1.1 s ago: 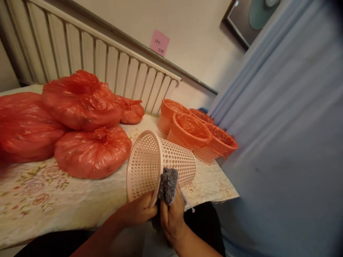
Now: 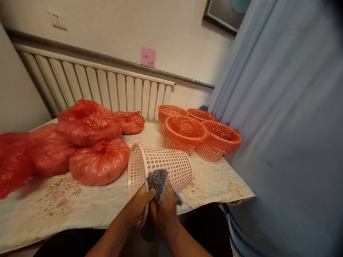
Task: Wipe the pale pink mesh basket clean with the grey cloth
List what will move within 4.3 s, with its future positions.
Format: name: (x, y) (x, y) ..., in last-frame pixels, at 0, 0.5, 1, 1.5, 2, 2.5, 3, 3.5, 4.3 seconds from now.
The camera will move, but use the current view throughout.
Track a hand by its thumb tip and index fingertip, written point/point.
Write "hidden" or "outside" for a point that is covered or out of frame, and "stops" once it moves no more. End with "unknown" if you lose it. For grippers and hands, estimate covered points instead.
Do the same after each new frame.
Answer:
pale pink mesh basket: (159, 175) (166, 178) (167, 177) (163, 172) (162, 177) (166, 177) (164, 171) (164, 177) (167, 182)
grey cloth: (159, 184) (173, 175) (185, 180) (159, 178) (170, 191) (183, 192) (157, 184) (157, 174) (189, 196)
left hand: (155, 186)/(161, 175) (158, 193)/(163, 183) (164, 198)/(169, 181) (163, 209)/(164, 201) (163, 213)/(170, 191) (165, 221)/(172, 193) (161, 220)/(165, 207) (162, 223)/(166, 199) (167, 204)/(170, 183)
right hand: (154, 198)/(152, 182) (177, 180)/(170, 169) (186, 186)/(182, 175) (161, 187)/(152, 175) (174, 169)/(167, 158) (194, 170)/(190, 164) (156, 196)/(151, 182) (158, 178)/(152, 172) (198, 176)/(195, 172)

